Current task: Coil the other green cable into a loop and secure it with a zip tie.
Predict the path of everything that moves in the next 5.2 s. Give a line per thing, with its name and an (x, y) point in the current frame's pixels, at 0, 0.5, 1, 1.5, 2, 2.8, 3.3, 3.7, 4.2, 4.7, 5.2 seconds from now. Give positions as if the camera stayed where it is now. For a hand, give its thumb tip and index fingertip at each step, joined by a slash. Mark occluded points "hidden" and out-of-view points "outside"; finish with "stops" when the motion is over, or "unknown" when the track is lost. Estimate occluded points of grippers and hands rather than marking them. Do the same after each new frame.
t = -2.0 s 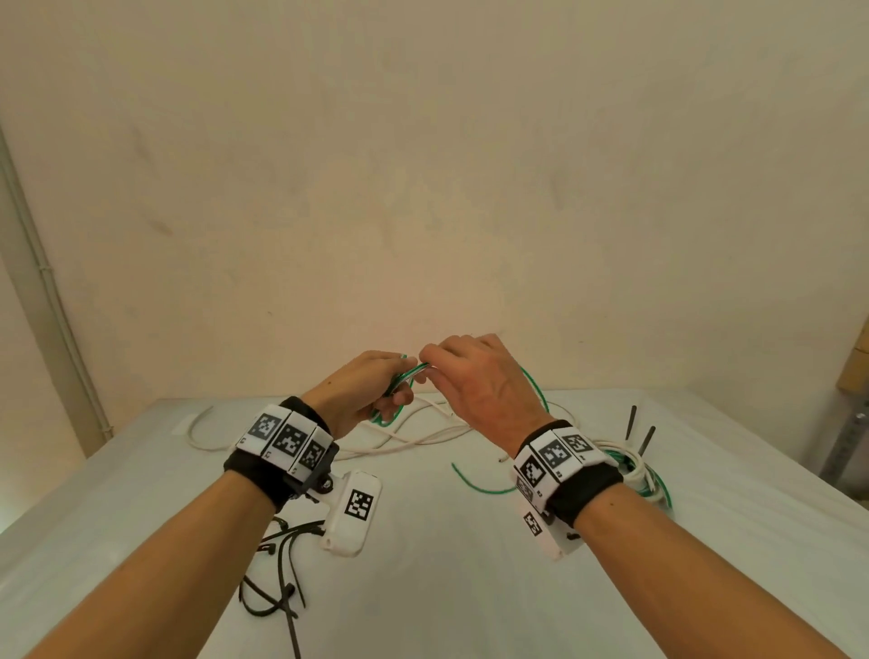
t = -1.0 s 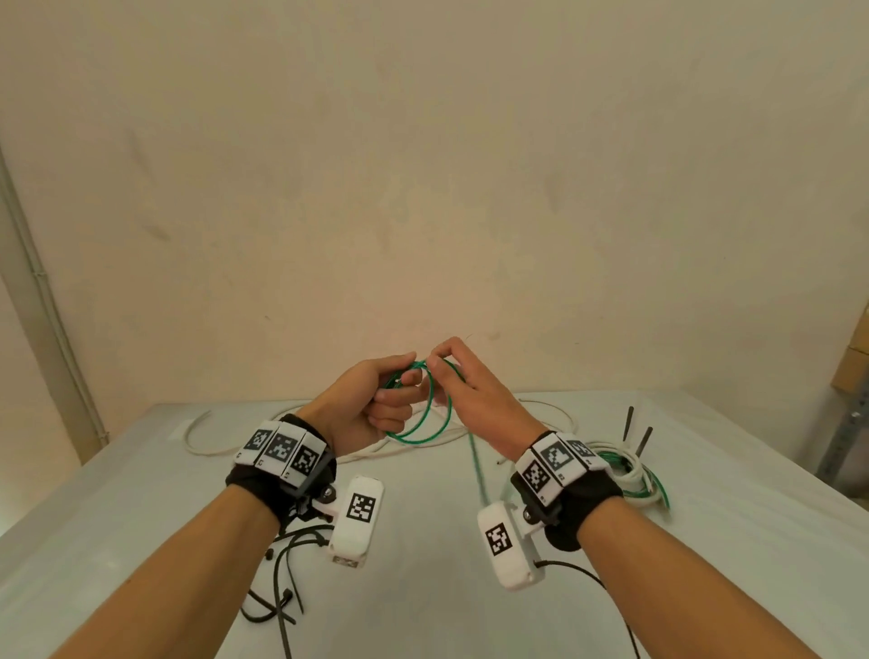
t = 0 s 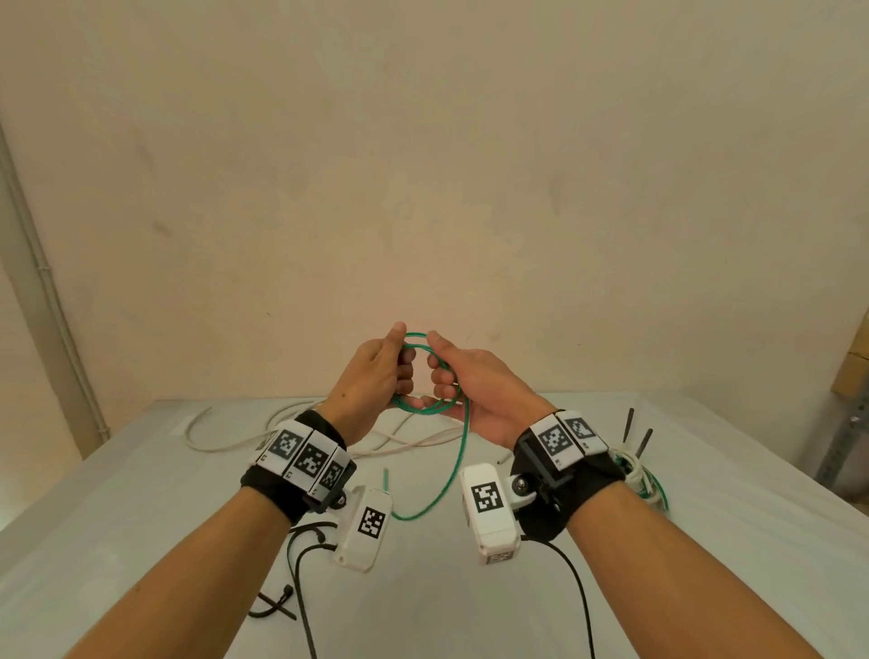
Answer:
green cable: (429, 380) (431, 387) (440, 387) (463, 360) (451, 358) (447, 376) (416, 395) (405, 399) (389, 402) (390, 417) (404, 415)
black zip tie: hidden hidden hidden hidden hidden hidden hidden hidden hidden (272, 535) (327, 426)
left hand: (404, 320)/(411, 360) (419, 347)/(423, 359) (439, 351)/(431, 368) (428, 382)/(437, 423) (416, 352)/(430, 351) (434, 339)/(441, 369) (422, 347)/(412, 378) (400, 340)/(398, 370) (355, 390)/(381, 405) (276, 519)/(288, 514) (332, 395)/(337, 392)
right hand: (431, 331)/(432, 362) (444, 321)/(445, 363) (449, 324)/(471, 354) (505, 314)/(499, 353) (475, 323)/(485, 350) (479, 309)/(456, 352) (476, 312)/(424, 367) (422, 337)/(422, 374) (401, 358)/(400, 379) (400, 375)/(400, 397) (413, 383)/(405, 398)

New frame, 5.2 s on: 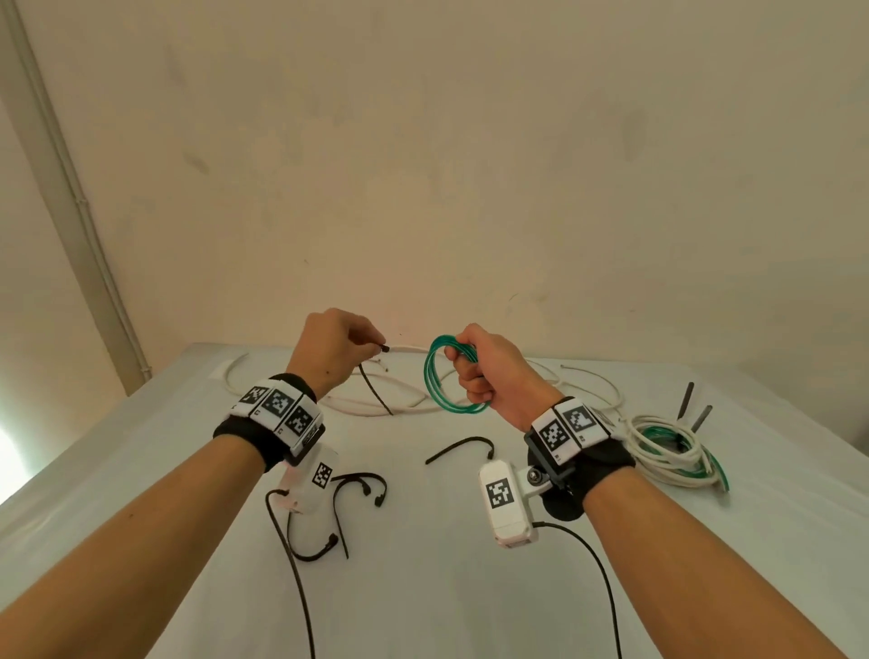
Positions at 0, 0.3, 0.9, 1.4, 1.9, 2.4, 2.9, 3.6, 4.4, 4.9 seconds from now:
green cable: (454, 374) (446, 378) (468, 381) (476, 381) (481, 387) (491, 389) (501, 385) (503, 378) (500, 383) (500, 388)
black zip tie: (369, 379) (402, 385) (469, 378) (424, 384) (422, 362) (432, 354) (477, 325) (499, 334) (489, 339) (492, 355)
left hand: (375, 348)/(380, 345) (402, 351)/(405, 347) (448, 329)/(465, 342) (448, 345)/(468, 360) (453, 355)/(463, 361) (465, 357)/(463, 364) (461, 321)/(462, 325) (472, 331)/(496, 316) (476, 327)/(502, 314) (503, 329)/(510, 323)
right hand: (464, 340)/(456, 355) (457, 344)/(450, 365) (478, 342)/(475, 367) (489, 338)/(488, 350) (496, 343)/(471, 352) (477, 363)/(477, 354) (496, 344)/(494, 345) (513, 327)/(501, 332) (501, 331)/(485, 338) (501, 333)/(483, 335)

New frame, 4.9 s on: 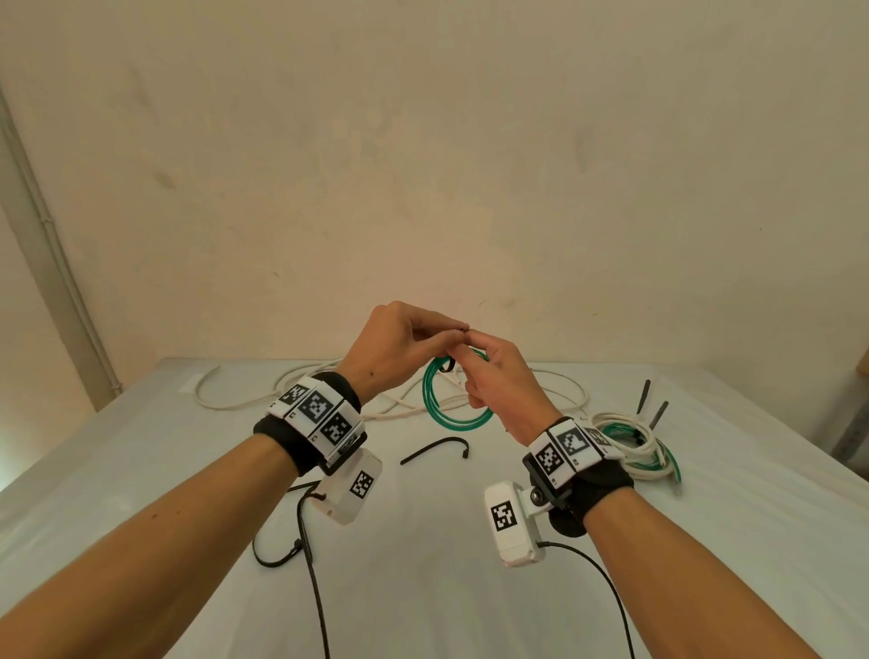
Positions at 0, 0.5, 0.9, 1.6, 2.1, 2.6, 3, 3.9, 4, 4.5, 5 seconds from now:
green cable: (456, 390) (459, 389) (461, 388) (444, 387) (438, 387) (451, 397) (437, 379) (450, 387) (457, 394) (463, 390) (463, 379)
black zip tie: (448, 359) (458, 331) (455, 350) (464, 323) (458, 322) (479, 312) (440, 301) (451, 324) (465, 314) (477, 298) (465, 309)
left hand: (456, 334)/(464, 328) (456, 310)/(462, 311) (463, 319)/(471, 316) (462, 325)/(464, 340) (456, 322)/(468, 333) (464, 343)/(474, 360) (440, 327)/(450, 338) (455, 336)/(454, 344) (464, 339)/(461, 349) (469, 334)/(465, 343) (443, 339)/(455, 338)
right hand: (455, 337)/(440, 340) (454, 336)/(450, 345) (458, 334)/(454, 332) (462, 320)/(455, 319) (461, 309)/(460, 309) (487, 287)/(488, 295) (453, 341)/(455, 345) (451, 325)/(452, 321) (458, 317)/(459, 320) (472, 299)/(473, 308) (476, 369)/(470, 358)

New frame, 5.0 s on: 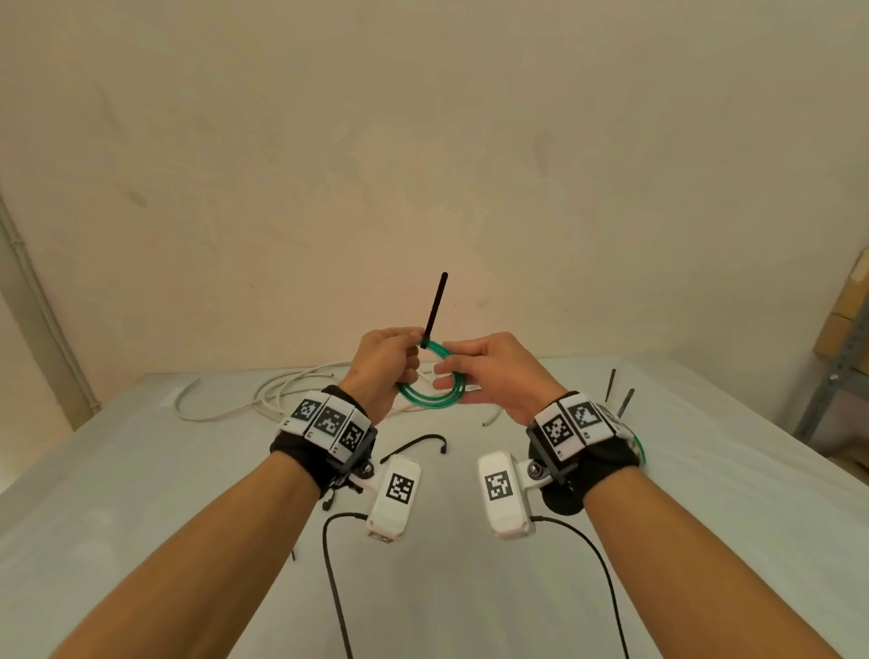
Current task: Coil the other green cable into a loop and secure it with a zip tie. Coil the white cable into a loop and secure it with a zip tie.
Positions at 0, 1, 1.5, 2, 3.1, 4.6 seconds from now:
green cable: (430, 375) (626, 476) (630, 491) (630, 491) (630, 491) hidden
black zip tie: (434, 310) (606, 435) (590, 446) (590, 446) (590, 446) hidden
white cable: (468, 387) (468, 387) (468, 387) (468, 387) (475, 377) (369, 311)
left hand: (413, 339)/(425, 338) (467, 395)/(480, 406) (464, 403)/(477, 414) (417, 407)/(423, 414) (392, 373)/(402, 382) (338, 282)/(353, 292)
right hand: (445, 365)/(439, 355) (639, 441)/(627, 447) (639, 428)/(629, 425) (501, 382)/(492, 390) (475, 390)/(477, 388) (410, 319)/(407, 321)

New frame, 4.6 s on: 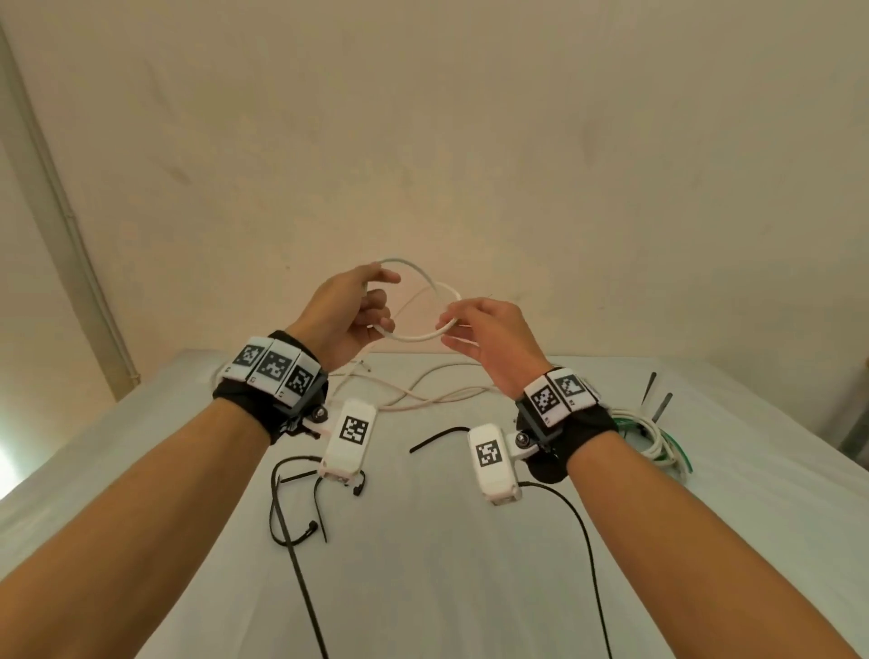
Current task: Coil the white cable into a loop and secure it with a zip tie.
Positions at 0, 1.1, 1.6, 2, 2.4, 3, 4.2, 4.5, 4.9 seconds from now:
white cable: (418, 302) (409, 326) (444, 334) (466, 308) (459, 300) (488, 265) (517, 272) (488, 269) (481, 301)
left hand: (380, 269)/(396, 281) (444, 322)/(438, 349) (448, 316)/(420, 319) (455, 292)/(417, 303) (437, 252)/(399, 284) (467, 297)/(471, 330) (489, 316)/(496, 377) (455, 306)/(475, 330) (446, 309)/(435, 340)
right hand: (451, 310)/(447, 313) (447, 298)/(434, 301) (450, 285)/(444, 317) (460, 281)/(474, 316) (466, 272)/(479, 300) (526, 261)/(517, 279) (550, 257)/(527, 289) (502, 268)/(495, 305) (479, 301)/(468, 318)

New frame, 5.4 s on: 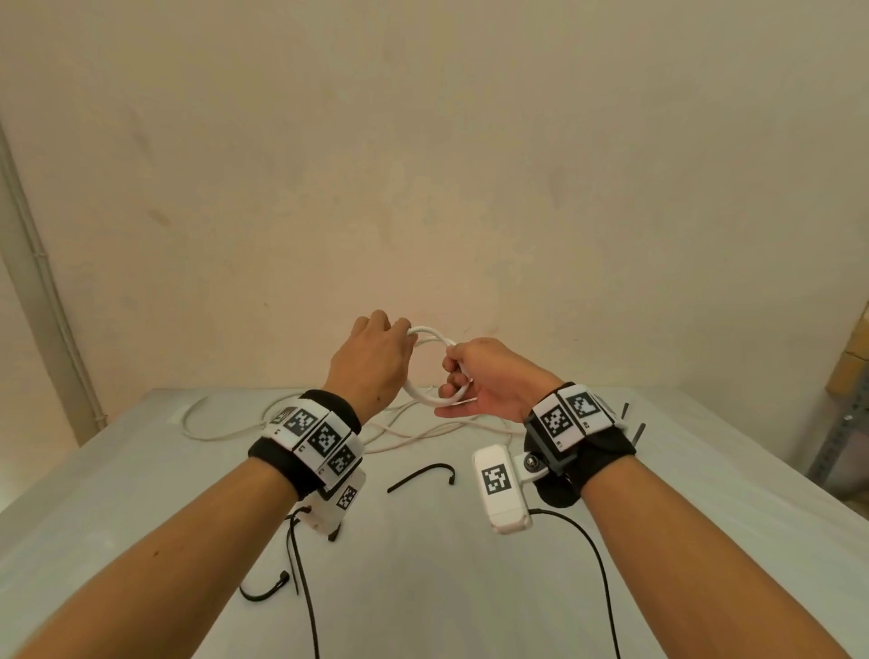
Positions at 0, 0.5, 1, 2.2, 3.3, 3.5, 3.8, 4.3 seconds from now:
white cable: (433, 367) (431, 338) (424, 350) (394, 309) (427, 358) (434, 350) (439, 353) (441, 365)
left hand: (412, 332)/(404, 337) (412, 302)/(435, 312) (437, 308)/(416, 332) (361, 271)/(365, 294) (416, 330)/(407, 322) (431, 328)/(426, 351) (397, 306)/(420, 329) (443, 326)/(441, 345)
right hand: (449, 358)/(444, 367) (444, 313)/(432, 330) (437, 329)/(435, 357) (431, 325)/(419, 356) (453, 320)/(444, 347) (473, 312)/(455, 340) (478, 314)/(464, 343) (456, 327)/(441, 357)

